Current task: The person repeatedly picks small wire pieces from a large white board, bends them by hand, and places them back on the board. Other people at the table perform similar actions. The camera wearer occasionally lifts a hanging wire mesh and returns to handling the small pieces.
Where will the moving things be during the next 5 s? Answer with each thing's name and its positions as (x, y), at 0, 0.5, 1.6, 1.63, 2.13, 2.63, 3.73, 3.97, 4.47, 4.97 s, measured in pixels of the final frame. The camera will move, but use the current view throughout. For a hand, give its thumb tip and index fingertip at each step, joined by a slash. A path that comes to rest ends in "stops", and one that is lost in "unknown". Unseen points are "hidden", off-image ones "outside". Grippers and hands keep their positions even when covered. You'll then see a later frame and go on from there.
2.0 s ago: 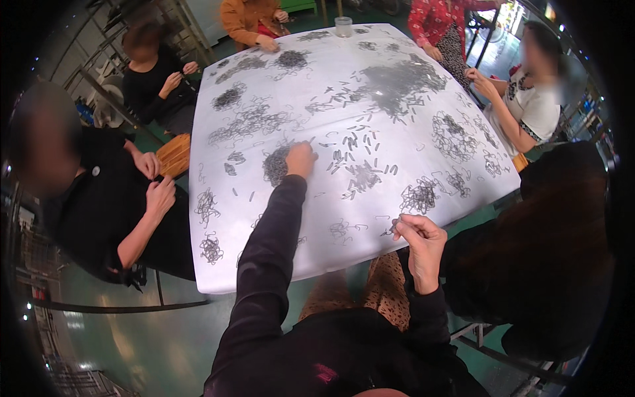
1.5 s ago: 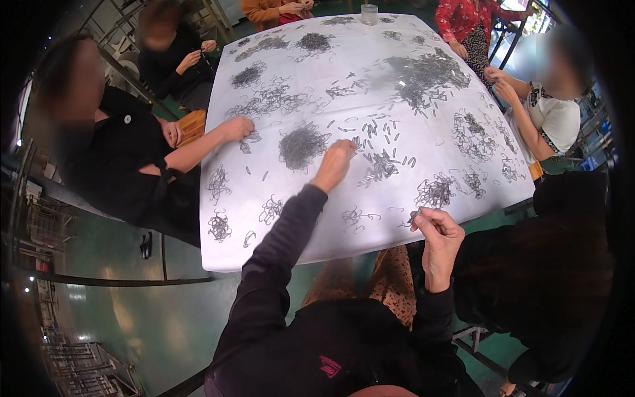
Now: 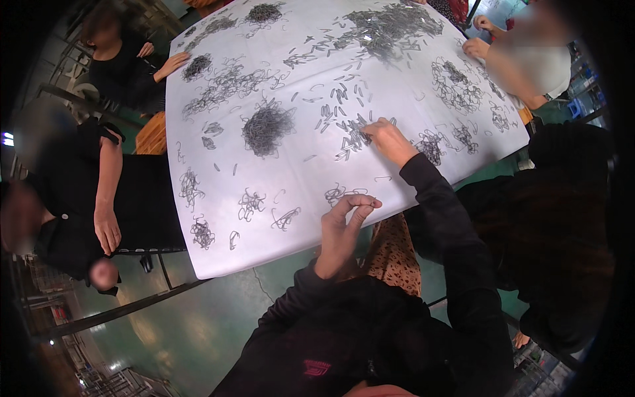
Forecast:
chain of linked wire hooks and clips: (375, 207) (380, 218) (400, 215) (400, 215) (404, 225) (396, 236) (385, 239) (399, 221) (382, 225) (395, 224)
small wire hook: hidden hidden hidden hidden (314, 156) (401, 223) hidden hidden hidden hidden
small metal clip: hidden hidden hidden hidden hidden hidden (381, 182) (399, 212) hidden hidden
left hand: (368, 207)/(370, 206) (376, 220)/(378, 218) (292, 152)/(285, 156) (287, 150)/(280, 156) (307, 161)/(306, 156) (391, 236)/(391, 228) (381, 240)/(383, 237) (392, 232)/(392, 229) (379, 234)/(384, 229) (303, 157)/(284, 130)
right hand: (373, 136)/(364, 129) (378, 144)/(375, 136) (407, 209)/(411, 200) (408, 210)/(412, 200) (411, 224)/(412, 214) (403, 237)/(402, 226) (386, 183)/(384, 177) (405, 214)/(405, 202) (392, 219)/(388, 212) (404, 224)/(404, 220)

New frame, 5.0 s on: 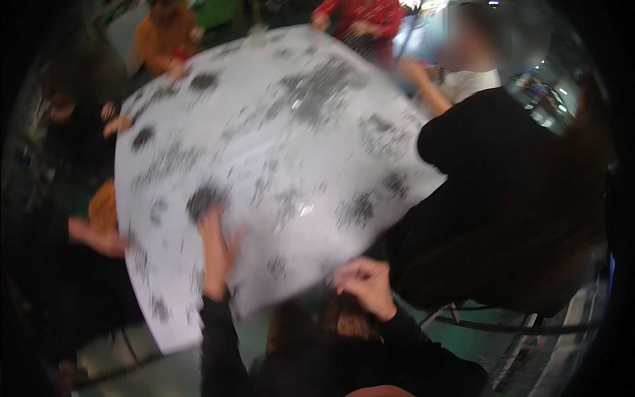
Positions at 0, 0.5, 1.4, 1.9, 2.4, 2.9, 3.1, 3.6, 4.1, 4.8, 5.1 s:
chain of linked wire hooks and clips: (332, 281) (351, 294) (342, 303) (334, 317) (341, 317) (334, 326) (336, 335) (333, 327) (333, 321) (333, 309) (335, 299)
left hand: (242, 230)/(222, 206) (213, 206)/(200, 194) (227, 232)/(229, 226) (317, 212)/(314, 208) (199, 218)/(199, 216) (203, 216)/(199, 212) (203, 212)/(199, 206) (193, 200)/(194, 193) (315, 203)/(312, 201) (213, 205)/(212, 204) (292, 256)/(291, 254)
right hand: (341, 280)/(340, 276) (359, 287)/(359, 280) (351, 301)/(353, 295) (348, 311)/(349, 306) (350, 312)/(351, 306) (348, 321)/(348, 318) (346, 326)/(347, 325) (345, 325)/(346, 319) (345, 324)/(346, 319) (337, 311)/(336, 305) (340, 295)/(338, 289)

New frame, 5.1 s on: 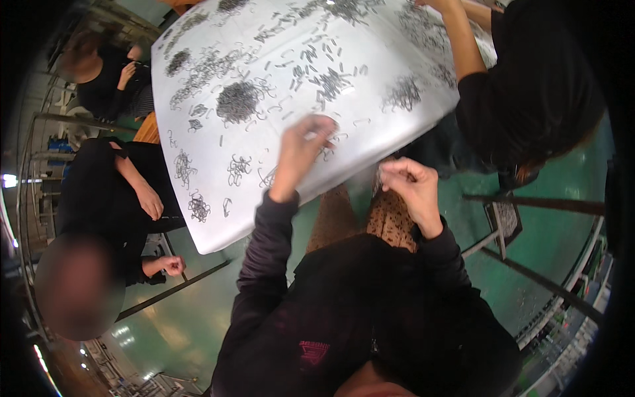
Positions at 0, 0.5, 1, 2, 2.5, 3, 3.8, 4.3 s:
chain of linked wire hooks and clips: (378, 180) (383, 168) (373, 172) (389, 147) (388, 165) (379, 165) (379, 159) (373, 158)
small wire hook: (335, 129) (384, 157) hidden hidden hidden hidden hidden hidden
small metal clip: hidden hidden (344, 82) (392, 141) hidden hidden hidden hidden
small metal clip: hidden hidden hidden hidden hidden hidden (345, 85) (359, 107)
left hand: (330, 130)/(330, 129) (379, 164)/(377, 159) (365, 169)/(366, 169) (383, 162)/(380, 150) (271, 109)/(269, 105) (374, 161)/(372, 152) (376, 164)/(373, 159) (372, 165)/(369, 161)
right hand: (384, 176)/(382, 168) (386, 170)/(385, 162) (347, 94)/(343, 93) (397, 144)/(397, 134) (394, 161)/(394, 152) (383, 161)/(383, 152) (355, 88)/(348, 84) (358, 99)/(355, 96)

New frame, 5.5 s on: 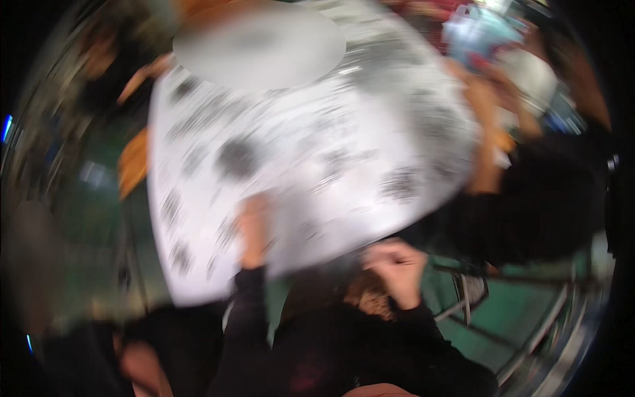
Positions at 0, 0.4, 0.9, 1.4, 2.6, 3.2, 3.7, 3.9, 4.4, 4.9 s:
chain of linked wire hooks and clips: (361, 258) (353, 247) (356, 252) (375, 255) (375, 245) (372, 252) (370, 251) (368, 257) stops
small wire hook: hidden hidden hidden hidden hidden hidden hidden hidden (329, 198) (371, 250)
left hand: (270, 208)/(267, 196) (242, 181)/(238, 182) (350, 253)/(349, 252) (367, 257)/(371, 253) (368, 254)/(368, 248) (332, 228)/(329, 213) (284, 170)/(281, 169) (278, 171)/(277, 166) (326, 209)/(326, 203) (366, 260)/(363, 253)
right hand: (372, 262)/(371, 251) (357, 259)/(353, 249) (364, 259)/(361, 249) (382, 254)/(385, 241) (380, 241)/(379, 232) (380, 248)/(381, 241) (376, 250)/(375, 243) (374, 255)/(372, 247) (373, 260)/(371, 251) (375, 257)/(375, 248)

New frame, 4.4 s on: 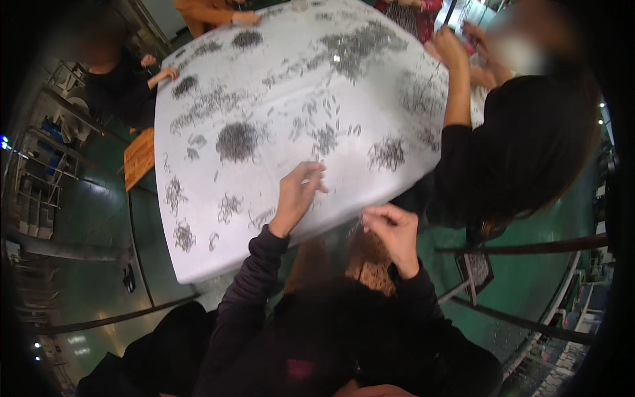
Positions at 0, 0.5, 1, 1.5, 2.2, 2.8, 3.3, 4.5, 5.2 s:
chain of linked wire hooks and clips: (360, 219) (362, 216) (360, 211) (352, 211) (359, 205) (363, 205) (360, 214) (364, 204) (338, 223)
small wire hook: (322, 165) (364, 207) hidden hidden hidden hidden hidden hidden hidden
small metal clip: hidden hidden hidden (329, 140) (352, 178) hidden hidden hidden hidden
small wire hook: hidden hidden hidden hidden hidden hidden (269, 134) (365, 199) hidden
left hand: (320, 175)/(320, 171) (360, 217)/(357, 210) (356, 214)/(354, 209) (351, 216)/(348, 210) (355, 208)/(354, 202) (324, 180)/(312, 162) (272, 148)/(271, 144) (352, 204)/(354, 202) (341, 218)/(342, 218)
right hand: (367, 217)/(364, 209) (369, 215)/(368, 206) (345, 152)/(344, 144) (336, 150)/(333, 148) (358, 178)/(352, 169) (373, 199)/(373, 191) (364, 215)/(363, 207) (370, 199)/(369, 188) (331, 160)/(328, 159)

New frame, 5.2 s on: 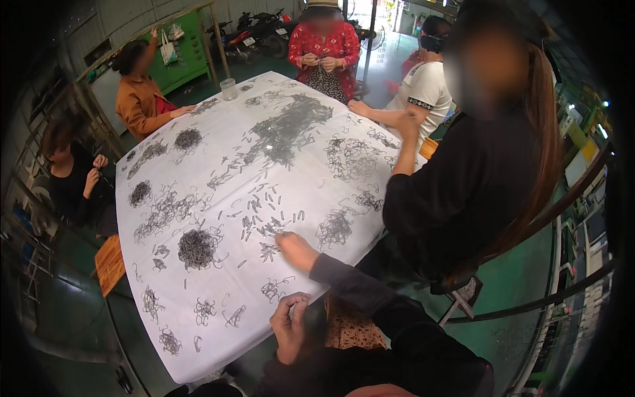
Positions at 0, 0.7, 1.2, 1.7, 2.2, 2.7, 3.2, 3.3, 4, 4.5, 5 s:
chain of linked wire hooks and clips: (301, 305) (317, 279) (317, 278) (314, 284) (317, 281) (318, 291) (324, 295) (325, 296) (324, 296) (323, 296) (327, 299)
small metal clip: (277, 239) (316, 273) hidden hidden hidden hidden hidden hidden hidden hidden hidden
small wire hook: hidden hidden hidden (262, 254) (316, 273) (316, 284) hidden hidden hidden hidden hidden
left hand: (302, 300)/(303, 299) (311, 285)/(310, 282) (233, 258)/(230, 253) (260, 258)/(260, 256) (316, 282)/(312, 278) (315, 292)/(313, 291) (320, 300)/(319, 297) (320, 301)/(319, 297) (321, 300)/(320, 297) (321, 299)/(318, 297) (325, 303)/(321, 301)
right hand: (283, 246)/(281, 245) (321, 273)/(318, 267) (323, 273)/(322, 268) (320, 274)/(316, 264) (322, 282)/(318, 274) (353, 261)/(331, 220) (348, 255)/(338, 211) (344, 256)/(338, 212) (333, 256)/(328, 209) (328, 251)/(334, 204) (329, 254)/(334, 205)

